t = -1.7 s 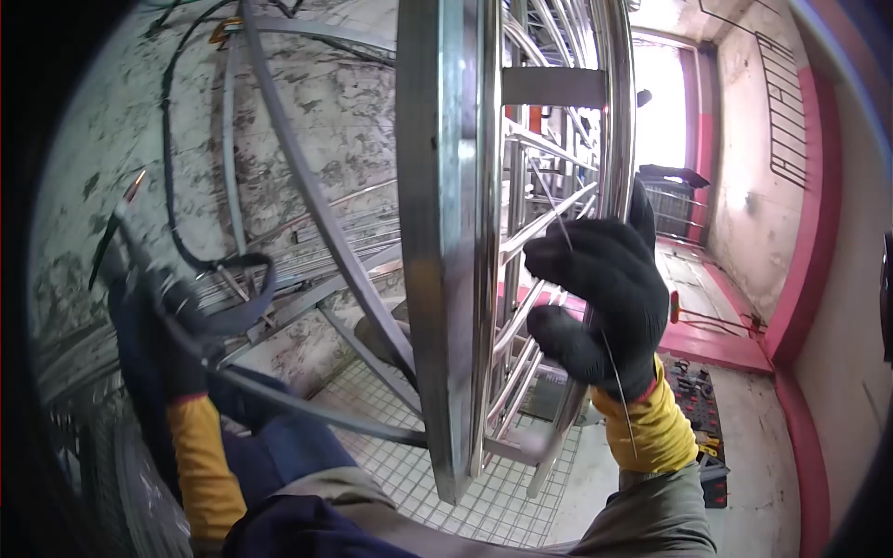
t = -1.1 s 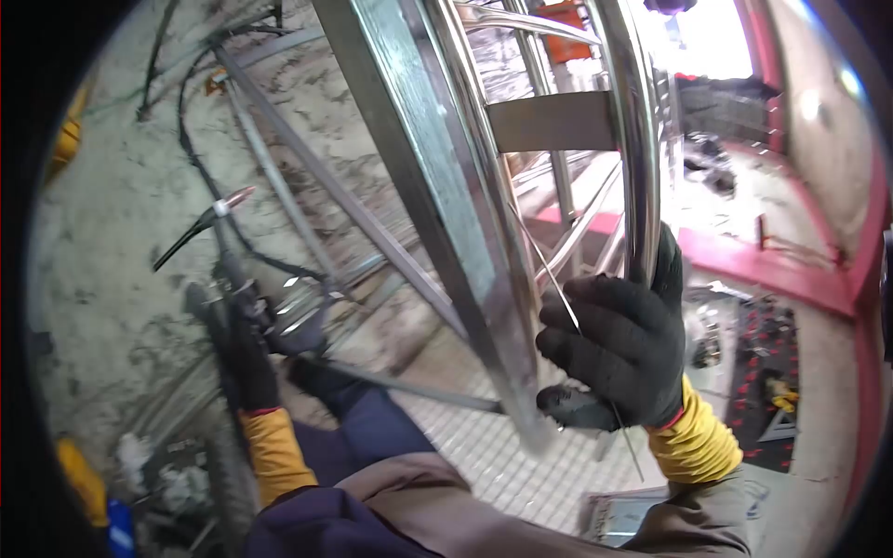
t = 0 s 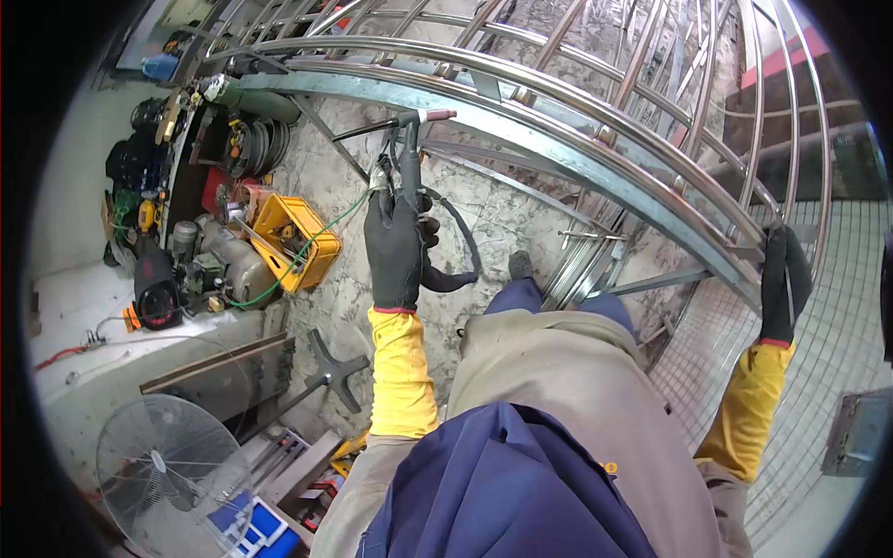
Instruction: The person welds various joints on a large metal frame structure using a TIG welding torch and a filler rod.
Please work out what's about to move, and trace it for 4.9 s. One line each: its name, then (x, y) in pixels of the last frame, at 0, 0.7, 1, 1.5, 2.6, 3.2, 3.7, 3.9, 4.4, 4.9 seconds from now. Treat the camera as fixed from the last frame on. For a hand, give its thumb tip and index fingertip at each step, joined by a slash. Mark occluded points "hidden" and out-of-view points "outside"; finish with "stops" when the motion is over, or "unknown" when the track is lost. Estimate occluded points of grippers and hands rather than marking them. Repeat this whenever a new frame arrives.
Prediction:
black TIG welding torch: (409, 156) (418, 135) (417, 129) (418, 127) (421, 131) (425, 133) (425, 129) (428, 130) stops
thin metal filler rod: (790, 286) (784, 308) (780, 296) (781, 297) (781, 299) (781, 292) (779, 295) (780, 290) stops
left hand: (408, 196)/(412, 194) (413, 165)/(414, 165) (411, 162)/(412, 163) (414, 159)/(412, 156) (423, 165)/(413, 146) (426, 168)/(425, 171) (430, 165)/(422, 145) (434, 161)/(431, 168) (434, 165)/(435, 169) (437, 157)/(439, 169)

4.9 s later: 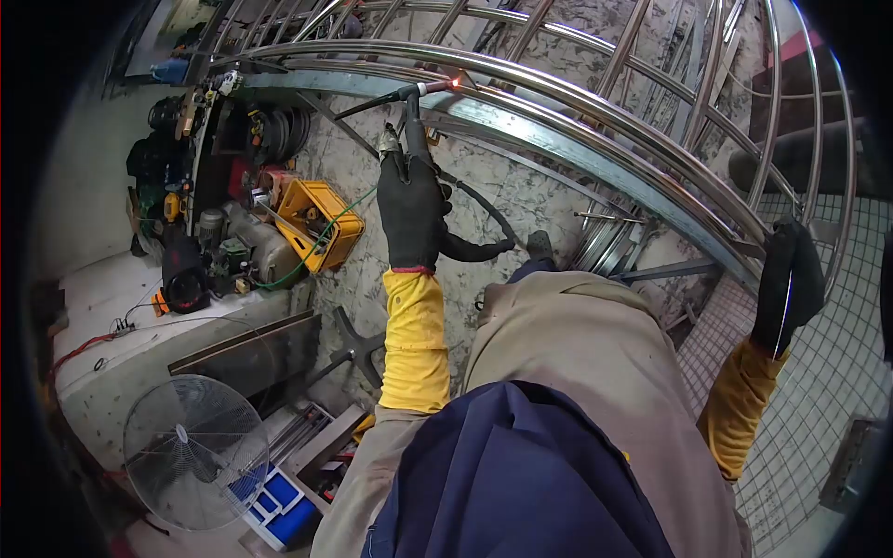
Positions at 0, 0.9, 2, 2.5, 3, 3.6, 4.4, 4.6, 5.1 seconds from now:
black TIG welding torch: (416, 128) (418, 128) (424, 133) (427, 133) (428, 132) (431, 135) stops
left hand: (420, 151)/(426, 162) (424, 153)/(431, 161) (434, 147)/(436, 160) (436, 147)/(440, 158) (436, 149)/(443, 150) (440, 146)/(450, 155) (446, 151)/(449, 151) (447, 154)/(447, 159) (446, 151)/(454, 155)

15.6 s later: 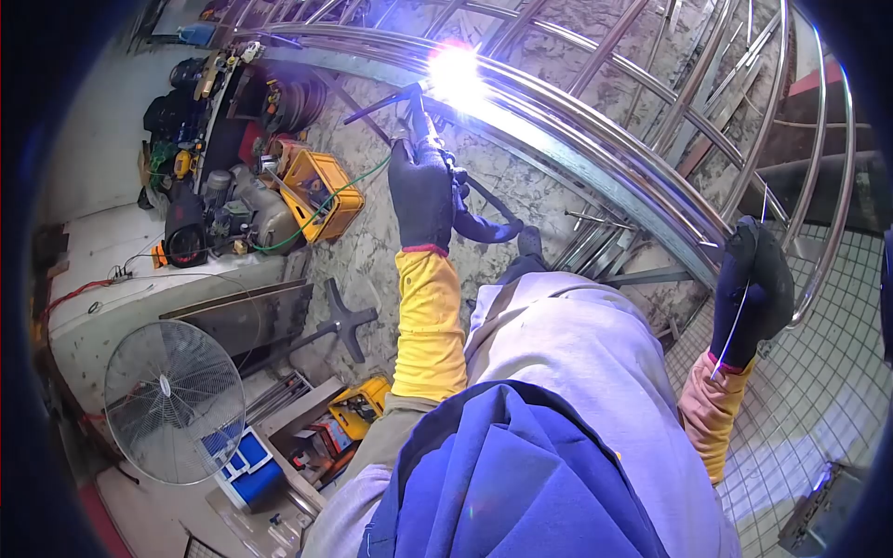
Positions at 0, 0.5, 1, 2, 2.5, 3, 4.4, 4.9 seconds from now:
black TIG welding torch: (421, 124) (421, 125) (422, 125) (422, 125) (421, 125) (423, 126) (415, 256) (442, 227)
thin metal filler rod: (748, 285) (748, 284) (747, 286) (748, 284) (748, 285) (747, 285) (755, 293) (764, 297)
left hand: (430, 139)/(437, 142) (435, 139)/(436, 141) (429, 141)/(432, 143) (430, 141)/(435, 143) (429, 141)/(434, 138) (428, 143)/(434, 143) (445, 251)/(427, 241) (444, 241)/(455, 243)
right hand: (745, 234)/(751, 220) (748, 231)/(750, 219) (746, 232)/(750, 219) (744, 233)/(750, 221) (746, 231)/(748, 219) (743, 230)/(747, 220) (749, 231)/(751, 222) (765, 242)/(760, 242)

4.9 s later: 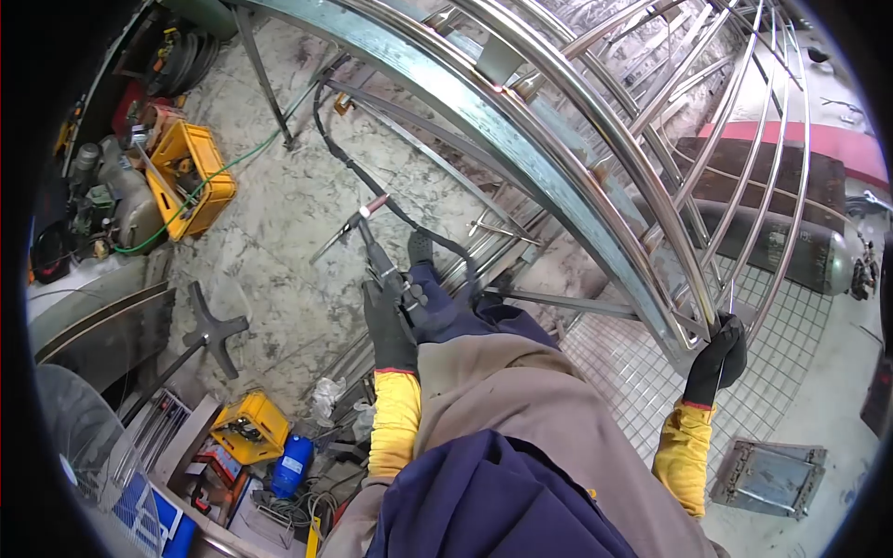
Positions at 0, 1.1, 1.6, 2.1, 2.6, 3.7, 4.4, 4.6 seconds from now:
black TIG welding torch: (378, 255) (347, 233) (349, 228) (299, 222) (333, 221) outside outside outside
thin metal filler rod: (723, 360) (729, 363) (726, 372) hidden hidden (531, 415) hidden hidden
left hand: (384, 276)/(393, 276) (328, 253)/(351, 243) (335, 249)/(353, 242) (320, 282)/(325, 259) (334, 284)/(345, 263) outside outside outside
right hand: (733, 325)/(721, 316) (736, 330)/(723, 323) (737, 327)/(724, 321) (703, 262)/(711, 247) (715, 319)/(724, 308) (558, 379)/(573, 359) (411, 389)/(419, 373) (347, 338)/(358, 325)

